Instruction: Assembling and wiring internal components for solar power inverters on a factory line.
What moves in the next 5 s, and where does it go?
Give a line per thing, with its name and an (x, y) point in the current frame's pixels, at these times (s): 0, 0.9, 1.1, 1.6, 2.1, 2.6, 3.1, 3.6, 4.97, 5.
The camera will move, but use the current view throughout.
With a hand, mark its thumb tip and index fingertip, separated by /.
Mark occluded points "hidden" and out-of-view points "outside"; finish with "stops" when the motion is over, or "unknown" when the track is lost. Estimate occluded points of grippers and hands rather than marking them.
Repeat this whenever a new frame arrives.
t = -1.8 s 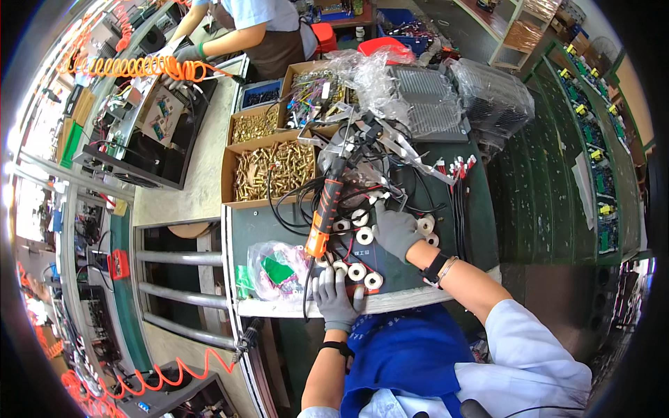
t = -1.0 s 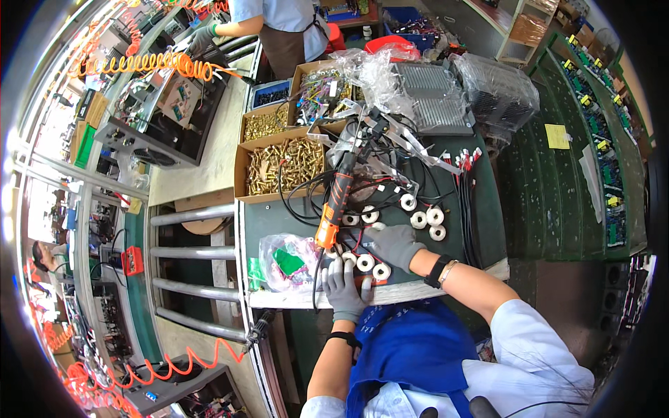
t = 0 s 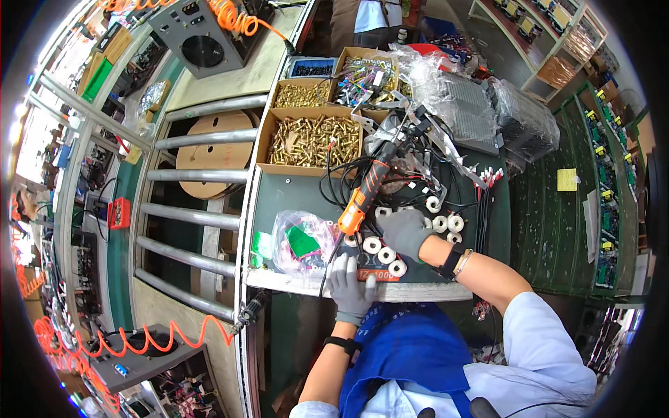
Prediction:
orange and black electric screwdriver: (368, 189) (368, 189) (368, 189) (368, 189) (368, 189) (373, 176) (314, 158) (320, 166) (328, 162) (328, 162)
bundle of black cables with white ferrite rings: (385, 214) (388, 215) (386, 215) (386, 216) (401, 209) (397, 194) (377, 185) (393, 185) (372, 240) (362, 241)
left hand: (374, 276)/(354, 258) (351, 261)/(345, 250) (344, 259)/(340, 247) (355, 258)/(348, 246) (404, 267)/(392, 264) (363, 217)/(346, 191) (318, 210)/(305, 184) (326, 209)/(304, 183) (388, 245)/(387, 234) (383, 239)/(385, 232)
right hand: (389, 231)/(381, 222) (400, 239)/(390, 226) (392, 266)/(379, 250) (404, 276)/(401, 262) (419, 262)/(423, 243) (382, 231)/(406, 200) (344, 215)/(383, 187) (379, 207)/(386, 211) (407, 252)/(411, 208) (422, 248)/(421, 208)

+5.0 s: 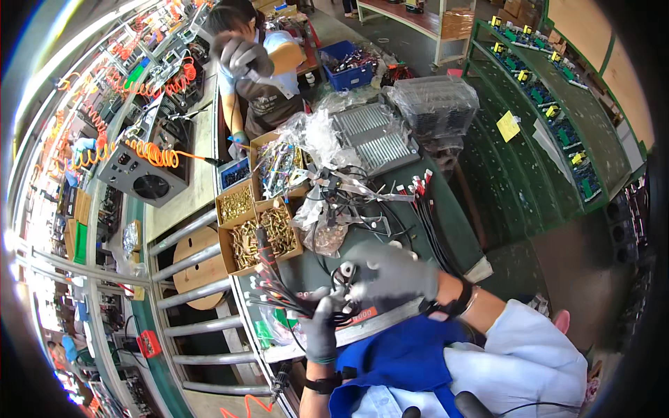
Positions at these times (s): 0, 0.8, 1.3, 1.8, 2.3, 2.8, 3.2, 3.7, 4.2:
bundle of black cables with white ferrite rings: (311, 307) (333, 309) (319, 328) (348, 303) (324, 317) (318, 342) (320, 313) (320, 297) (356, 267)
left hand: (326, 300)/(328, 292) (296, 287)/(318, 279) (317, 318)/(323, 306) (355, 298)/(363, 288) (342, 321)/(346, 314) (320, 338)/(320, 333) (324, 305)/(331, 290) (323, 285)/(333, 281) (348, 333)/(295, 270)
right hand: (357, 294)/(346, 262) (375, 340)/(373, 331) (403, 236)/(408, 235) (386, 325)/(390, 315) (391, 214)/(388, 217) (307, 262)/(315, 270) (357, 270)/(362, 271) (353, 315)/(349, 294) (342, 299)/(341, 291)

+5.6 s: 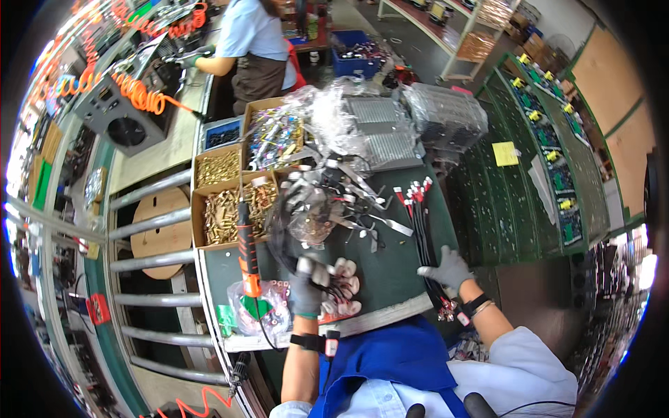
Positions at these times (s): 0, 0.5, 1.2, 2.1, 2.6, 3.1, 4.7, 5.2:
bundle of black cables with white ferrite rings: (290, 251) (299, 254) (314, 267) (314, 267) (314, 267) (314, 267) (314, 267) (305, 253)
left hand: (303, 258)/(315, 261) (312, 259)/(324, 260) (402, 254)/(398, 245) (301, 350)/(318, 335) (277, 386)/(273, 377) outside/(278, 417) outside (266, 308)/(246, 307)
right hand: (424, 272)/(446, 249) (416, 264)/(427, 253) (412, 268)/(423, 256) (366, 297)/(363, 269) (347, 357)/(335, 338) (348, 363)/(335, 345) (352, 339)/(345, 319) (312, 281)/(317, 250)

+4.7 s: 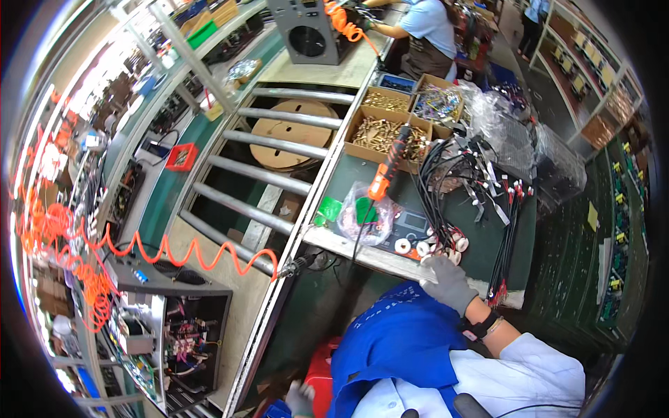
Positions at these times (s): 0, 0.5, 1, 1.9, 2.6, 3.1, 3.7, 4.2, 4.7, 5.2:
orange and black electric screwdriver: (390, 166) (390, 166) (397, 164) (468, 199) (474, 195) stops
bundle of black cables with white ferrite rings: (432, 204) (426, 194) (438, 181) stops
clear plastic bag with green label: (366, 213) (366, 213) (366, 213) (363, 214) (371, 217) (374, 218) (380, 215) (400, 205) (403, 196) (418, 217)
bunch of short purple wires: hidden hidden hidden hidden hidden (377, 220) (393, 222) (407, 213) (380, 207) (386, 213)
left hand: (300, 386)/(299, 380) (367, 222)/(352, 211) (393, 238)/(390, 229) (353, 218)/(347, 208) (372, 230)/(363, 205) (377, 229)/(367, 208) (381, 209)/(393, 207) (388, 201)/(403, 200) (375, 194)/(393, 194) (376, 192)/(396, 202)
right hand: (423, 284)/(428, 263) (415, 222)/(430, 203) (404, 202)/(425, 189) (463, 242)/(478, 224) (410, 231)/(405, 217) (393, 214)/(399, 223) (346, 213)/(354, 221) (362, 191)/(367, 202) (410, 192)/(413, 201) (435, 214)/(437, 222)

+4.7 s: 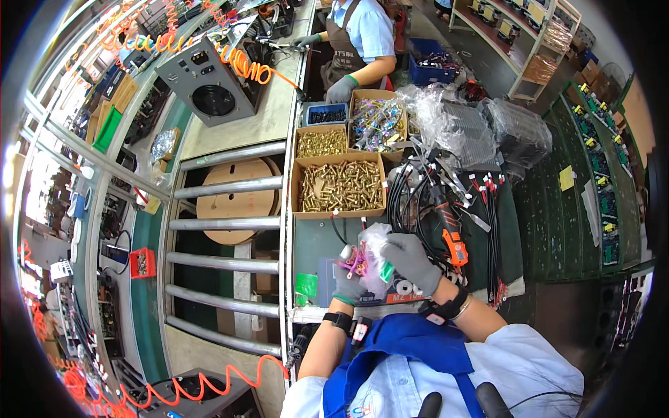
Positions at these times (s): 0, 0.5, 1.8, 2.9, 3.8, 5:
clear plastic bag with green label: (376, 257) (397, 264) (450, 214) (482, 246) (473, 255) (474, 231)
bunch of short purple wires: (354, 261) (363, 267) (321, 291) (327, 295) (349, 285) (352, 288)
left hand: (344, 250)/(363, 242) (345, 249)/(369, 252) (299, 276)/(322, 277) (308, 278)/(326, 279) (334, 261)/(354, 265) (337, 266)/(358, 271)
right hand: (382, 250)/(387, 256) (414, 256)/(418, 260) (481, 230)/(482, 232) (495, 244)/(498, 244) (463, 253)/(465, 250) (473, 242)/(470, 231)

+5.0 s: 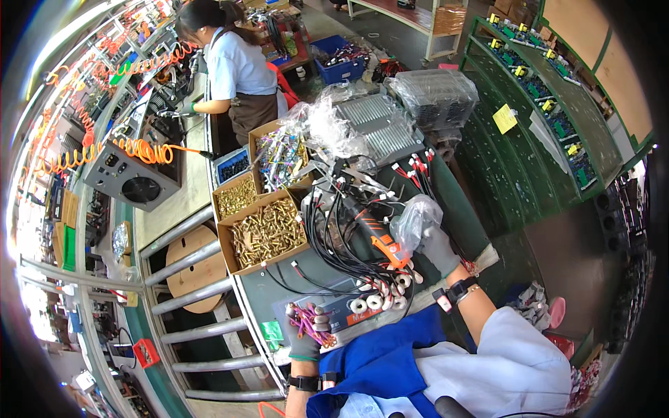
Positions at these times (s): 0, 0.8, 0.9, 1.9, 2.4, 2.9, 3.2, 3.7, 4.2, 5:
bunch of short purple wires: (309, 323) (320, 322) (320, 322) (306, 346) (301, 356) (312, 347) (318, 341) (317, 338) (316, 351) (315, 347)
short purple wire: hidden hidden hidden (329, 339) (324, 318) hidden hidden hidden (327, 316) (327, 316)
left hand: (289, 307)/(308, 307) (296, 303)/(319, 305) (297, 301)/(320, 303) (283, 331)/(302, 328) (277, 346)/(294, 343) (289, 330)/(309, 330) (296, 324)/(316, 322) (299, 325)/(313, 321) (298, 334)/(313, 332) (302, 332)/(317, 328)
right hand: (418, 234)/(412, 224) (405, 215)/(407, 217) (402, 216)/(405, 214) (321, 330)/(322, 328) (325, 310)/(329, 306) (306, 322)/(306, 316) (305, 322)/(305, 319) (308, 314)/(305, 311) (314, 306)/(315, 300) (307, 312)/(308, 314)

